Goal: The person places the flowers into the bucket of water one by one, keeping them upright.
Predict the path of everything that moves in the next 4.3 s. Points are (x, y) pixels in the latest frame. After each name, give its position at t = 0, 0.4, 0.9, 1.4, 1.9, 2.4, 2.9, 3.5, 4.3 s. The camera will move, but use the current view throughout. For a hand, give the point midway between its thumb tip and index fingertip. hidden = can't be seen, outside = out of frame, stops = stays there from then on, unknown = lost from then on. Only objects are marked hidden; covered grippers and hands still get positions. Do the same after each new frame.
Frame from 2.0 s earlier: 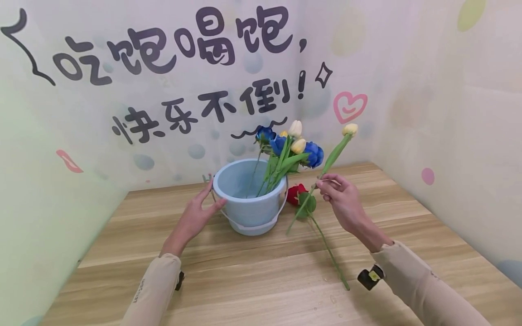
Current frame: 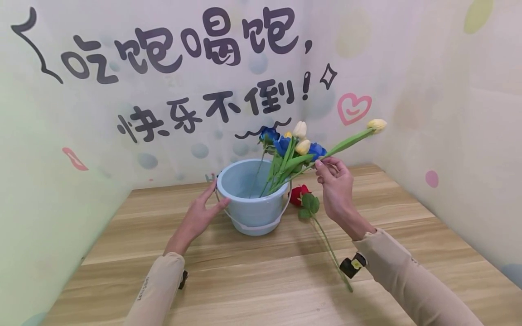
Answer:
pale yellow tulip: (333, 151) (333, 151) (326, 152) (316, 151) (304, 154) (295, 155) (288, 164) (292, 169) (292, 169)
right hand: (318, 161) (316, 162) (307, 166) (297, 169) (290, 172) (286, 173) (282, 181) (310, 201) (324, 223)

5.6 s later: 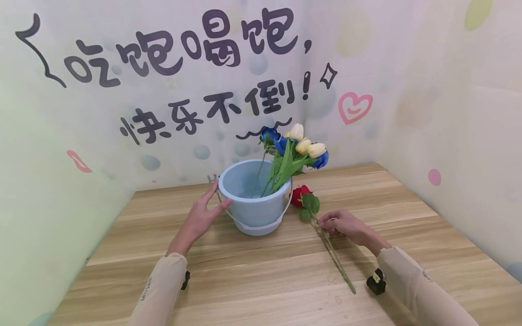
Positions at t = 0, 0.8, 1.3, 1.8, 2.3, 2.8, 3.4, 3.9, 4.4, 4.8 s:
red rose: (321, 227) (323, 226) (329, 218) (333, 208) (338, 198) (340, 186) (342, 178) (335, 173) (329, 165) (326, 158)
right hand: (318, 225) (319, 223) (327, 214) (333, 204) (337, 196) (339, 186) (343, 176) (337, 170) (330, 162) (327, 156)

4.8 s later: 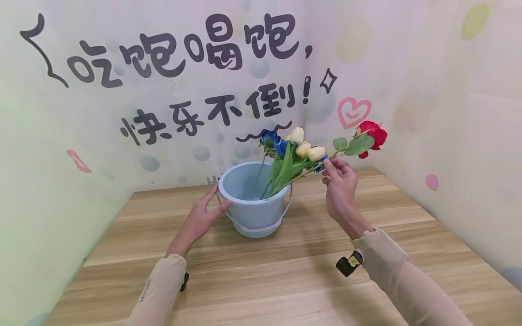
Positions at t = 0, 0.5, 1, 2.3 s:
red rose: (326, 161) (317, 163) (307, 165) (293, 171)
right hand: (327, 160) (317, 162) (306, 167) (289, 177)

